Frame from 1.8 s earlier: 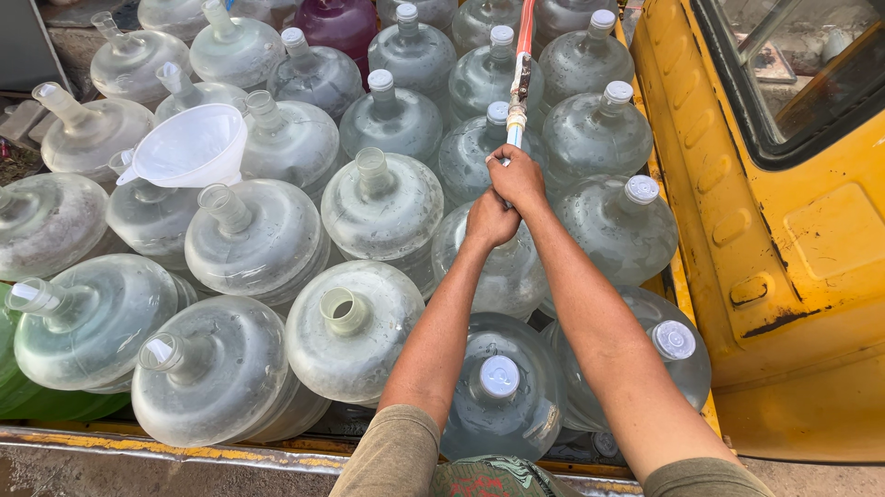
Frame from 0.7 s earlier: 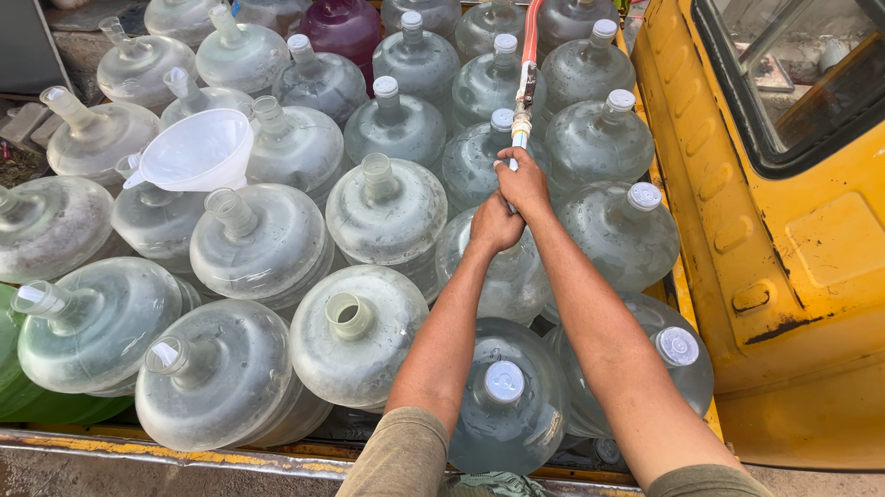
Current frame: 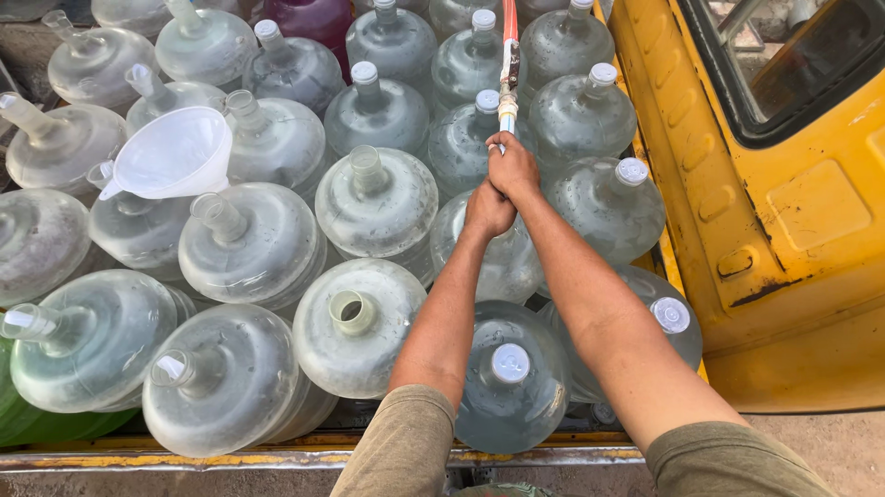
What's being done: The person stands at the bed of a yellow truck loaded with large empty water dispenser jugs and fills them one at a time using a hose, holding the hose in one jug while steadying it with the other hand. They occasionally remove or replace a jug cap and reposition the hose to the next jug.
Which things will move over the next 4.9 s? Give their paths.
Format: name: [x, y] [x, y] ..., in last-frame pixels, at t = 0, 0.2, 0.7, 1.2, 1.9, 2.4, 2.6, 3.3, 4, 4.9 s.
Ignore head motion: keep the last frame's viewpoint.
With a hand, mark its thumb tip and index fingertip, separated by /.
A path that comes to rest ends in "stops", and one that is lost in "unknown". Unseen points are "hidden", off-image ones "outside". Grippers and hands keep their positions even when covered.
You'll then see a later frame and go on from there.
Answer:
right hand: [493, 148]/[490, 143] [497, 149]/[494, 143] [489, 151]/[487, 147] [486, 147]/[484, 143] [500, 147]/[497, 137] [497, 147]/[496, 136] [495, 145]/[515, 113] [482, 141]/[498, 147] stops

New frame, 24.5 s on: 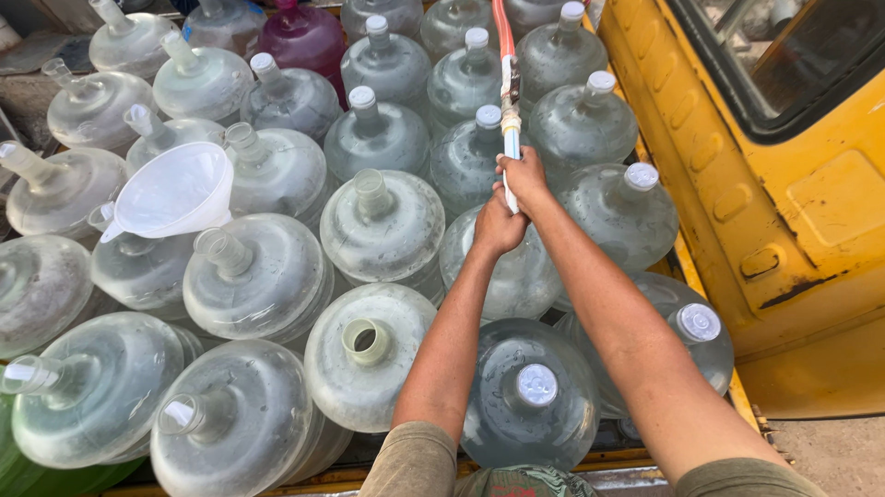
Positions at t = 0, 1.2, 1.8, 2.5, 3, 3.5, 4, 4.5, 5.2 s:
orange hose with white nozzle: [510, 121] [512, 122] [503, 125] [508, 125] [539, 117] [575, 193] [542, 117] [514, 123] [502, 124]
white plastic jug cap: [178, 413] [178, 413] [178, 413] [178, 413] [178, 413] [206, 410] [269, 342] [383, 282] [455, 231]
left hand: [530, 210]/[517, 196] [528, 206]/[514, 194] [519, 217]/[504, 199] [527, 226]/[510, 204] [172, 301]/[156, 282] [238, 407]/[216, 411] [254, 342]/[281, 321] [380, 281]/[370, 251] [479, 233]/[450, 205]
right hand: [497, 154]/[506, 148] [500, 157]/[511, 155] [493, 166]/[500, 168] [497, 158]/[508, 155] [535, 162]/[538, 159] [553, 165]/[555, 162] [538, 158]/[541, 161] [505, 162]/[511, 165] [489, 163]/[498, 165]

